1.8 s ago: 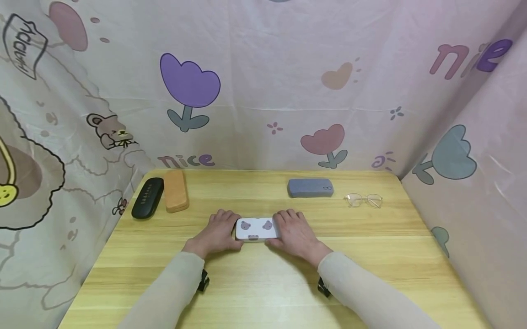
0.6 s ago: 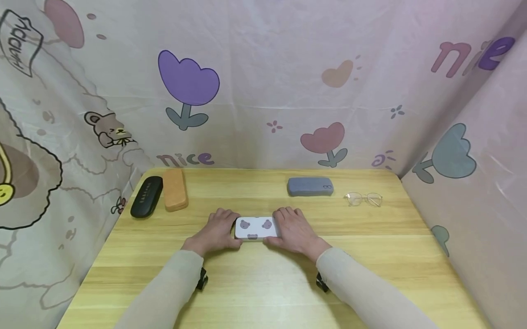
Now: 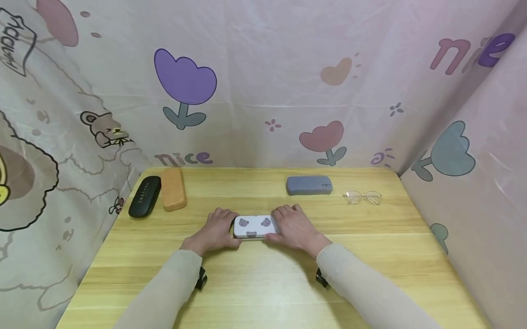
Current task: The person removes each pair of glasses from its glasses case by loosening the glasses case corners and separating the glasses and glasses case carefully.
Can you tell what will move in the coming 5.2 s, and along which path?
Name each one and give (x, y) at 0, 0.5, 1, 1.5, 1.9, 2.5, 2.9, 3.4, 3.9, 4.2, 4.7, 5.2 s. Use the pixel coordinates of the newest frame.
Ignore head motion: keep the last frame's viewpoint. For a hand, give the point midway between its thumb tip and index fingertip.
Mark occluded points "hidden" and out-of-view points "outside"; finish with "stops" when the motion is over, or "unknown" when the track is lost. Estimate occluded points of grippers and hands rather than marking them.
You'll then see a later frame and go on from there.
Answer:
black sunglasses: hidden hidden hidden (260, 228) (260, 228) (260, 228) (259, 227) (259, 227) (259, 228) (259, 229) (260, 228) (272, 227)
right hand: (264, 227) (263, 226) (264, 225) (264, 221) (266, 212) (264, 215) (258, 226) (259, 226) (257, 227) (256, 227) (257, 227) (270, 228)

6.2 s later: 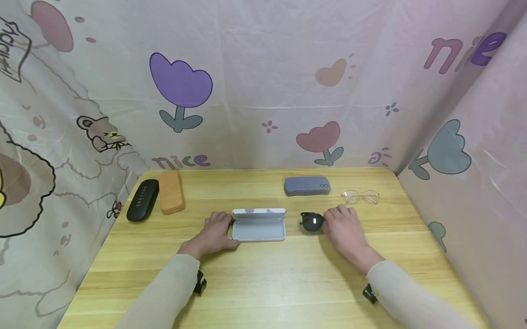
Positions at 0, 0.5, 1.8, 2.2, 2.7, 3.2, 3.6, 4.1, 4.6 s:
black sunglasses: (323, 221) (355, 216) (376, 215) stops
right hand: (322, 222) (354, 216) (354, 206) (293, 206) (273, 214) (272, 217) (273, 219) (274, 220) (273, 223)

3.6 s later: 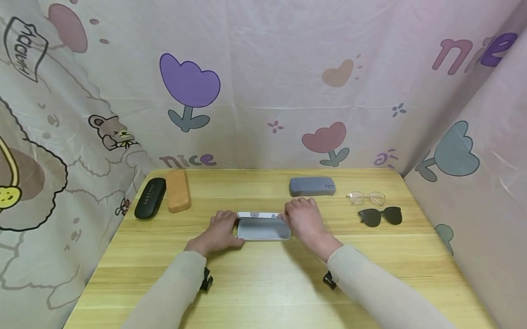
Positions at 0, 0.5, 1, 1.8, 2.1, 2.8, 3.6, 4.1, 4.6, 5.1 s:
white patterned glasses case: (264, 226) (264, 227) (264, 227) (263, 227) (263, 227) (263, 228) (276, 224) (305, 215) (319, 206) (320, 205)
left hand: (237, 233) (236, 234) (237, 234) (238, 233) (238, 233) (238, 231) (254, 242) (284, 232) (297, 222) (298, 223)
right hand: (278, 218) (279, 220) (278, 223) (278, 228) (278, 229) (276, 238) (286, 236) (313, 225) (327, 215) (324, 212)

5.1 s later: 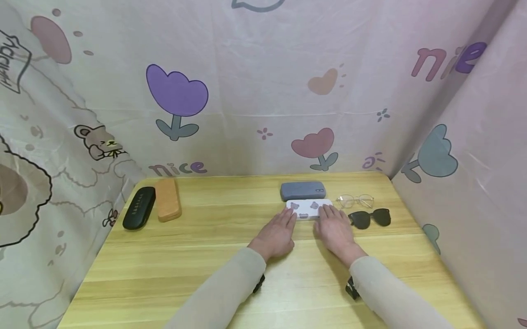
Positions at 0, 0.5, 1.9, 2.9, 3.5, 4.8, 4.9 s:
orange glasses case: (168, 199) (168, 199) (168, 198) (198, 203) (221, 210) (245, 237) (245, 237)
left hand: (289, 228) (275, 221) (177, 206) (202, 215) (224, 229) (226, 252) (224, 251)
right hand: (314, 215) (305, 217) (304, 217) (286, 212) (260, 215) (255, 249) (254, 249)

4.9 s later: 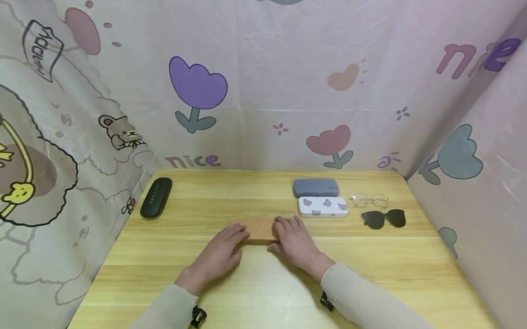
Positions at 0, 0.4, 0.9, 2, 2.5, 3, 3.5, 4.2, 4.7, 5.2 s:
left hand: (238, 243) (229, 233) (231, 236) stops
right hand: (267, 243) (267, 239) (267, 240) (264, 237) (264, 238) (263, 239) (263, 237) (265, 220) (266, 215) (270, 223)

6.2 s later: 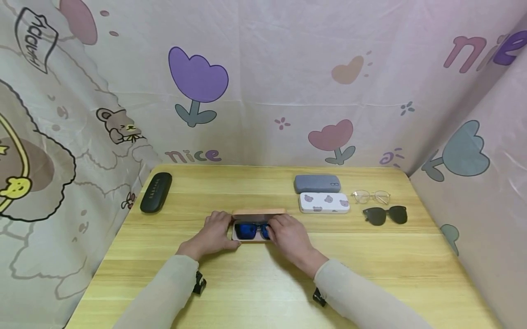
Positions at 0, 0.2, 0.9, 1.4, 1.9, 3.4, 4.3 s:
blue-lensed sunglasses: (258, 231) (258, 231) (258, 230) (258, 231) (257, 231) (298, 232) (367, 235)
right hand: (262, 228) (260, 228) (255, 229) (254, 231) (254, 231) (298, 236) (366, 238)

